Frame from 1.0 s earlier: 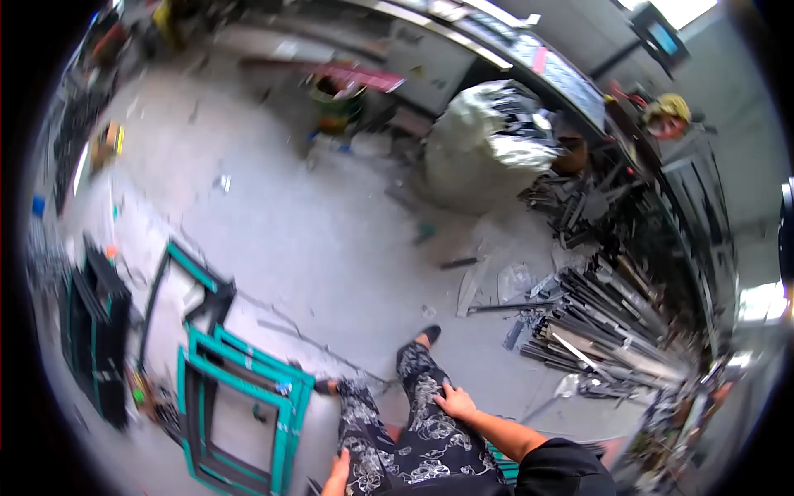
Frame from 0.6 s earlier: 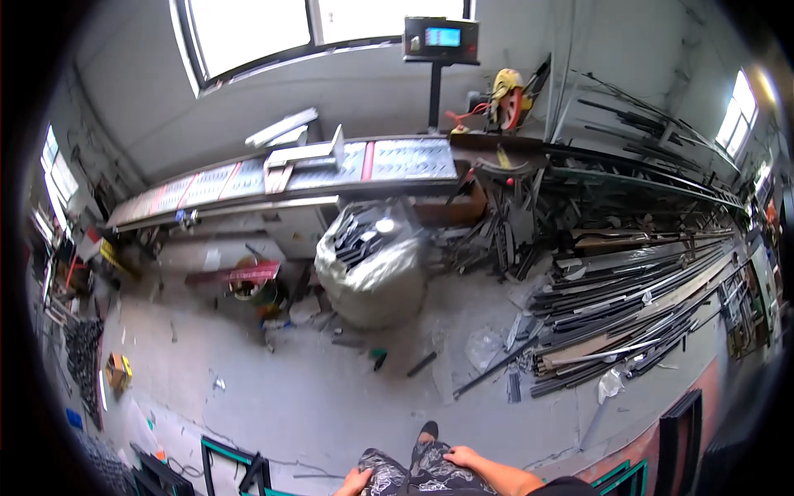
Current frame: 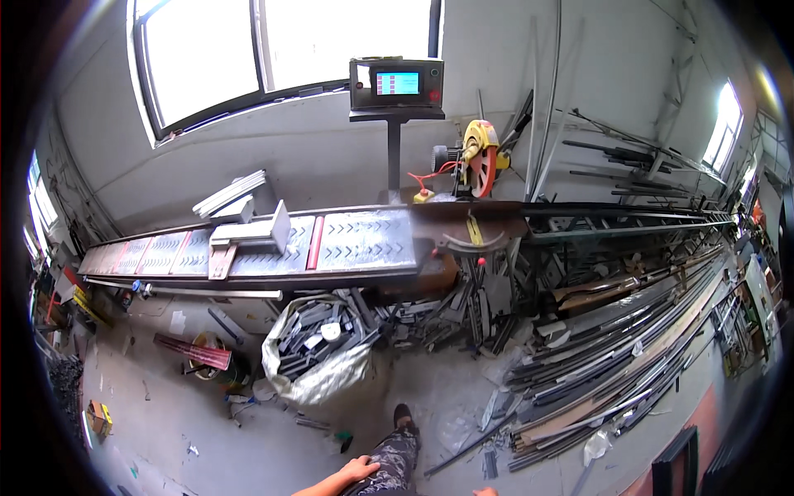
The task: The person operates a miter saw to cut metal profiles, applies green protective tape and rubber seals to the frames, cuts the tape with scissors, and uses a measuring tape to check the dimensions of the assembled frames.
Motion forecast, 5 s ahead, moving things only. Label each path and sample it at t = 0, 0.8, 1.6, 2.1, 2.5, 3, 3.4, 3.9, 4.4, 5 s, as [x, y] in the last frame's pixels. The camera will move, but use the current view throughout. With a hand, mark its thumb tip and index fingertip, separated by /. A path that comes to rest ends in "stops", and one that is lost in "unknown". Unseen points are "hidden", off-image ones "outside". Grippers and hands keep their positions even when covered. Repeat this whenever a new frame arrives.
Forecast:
long dark metal profile: hidden [579, 198] [548, 223] [421, 203] [397, 210] [396, 203] [412, 200] [425, 207] [421, 210] [417, 190]
left hand: [379, 464]/[369, 458] [418, 350]/[409, 357] [442, 286]/[436, 290] [415, 232]/[413, 228] [365, 231]/[365, 231] [352, 226]/[351, 227] [417, 227]/[414, 220] stops
right hand: [469, 491]/[472, 495] [529, 303]/[529, 306] [533, 235]/[536, 234] [425, 230]/[423, 221] [456, 230]/[456, 236] [454, 230]/[455, 234] [446, 227]/[445, 231] [509, 238]/[508, 242] [526, 229]/[527, 233] [535, 111]/[533, 113]

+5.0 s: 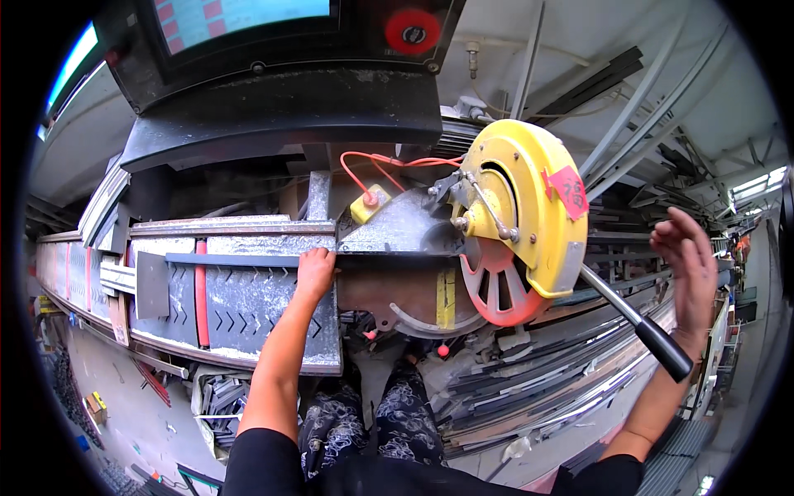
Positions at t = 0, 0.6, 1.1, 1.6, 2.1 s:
yellow miter saw head with lever handle: [524, 215] [500, 258] [472, 263] [467, 261] [458, 256]
right hand: [687, 239]/[673, 213] [524, 410]/[532, 385] [493, 399]/[499, 396] [490, 398]/[495, 396] [485, 396]/[491, 392]

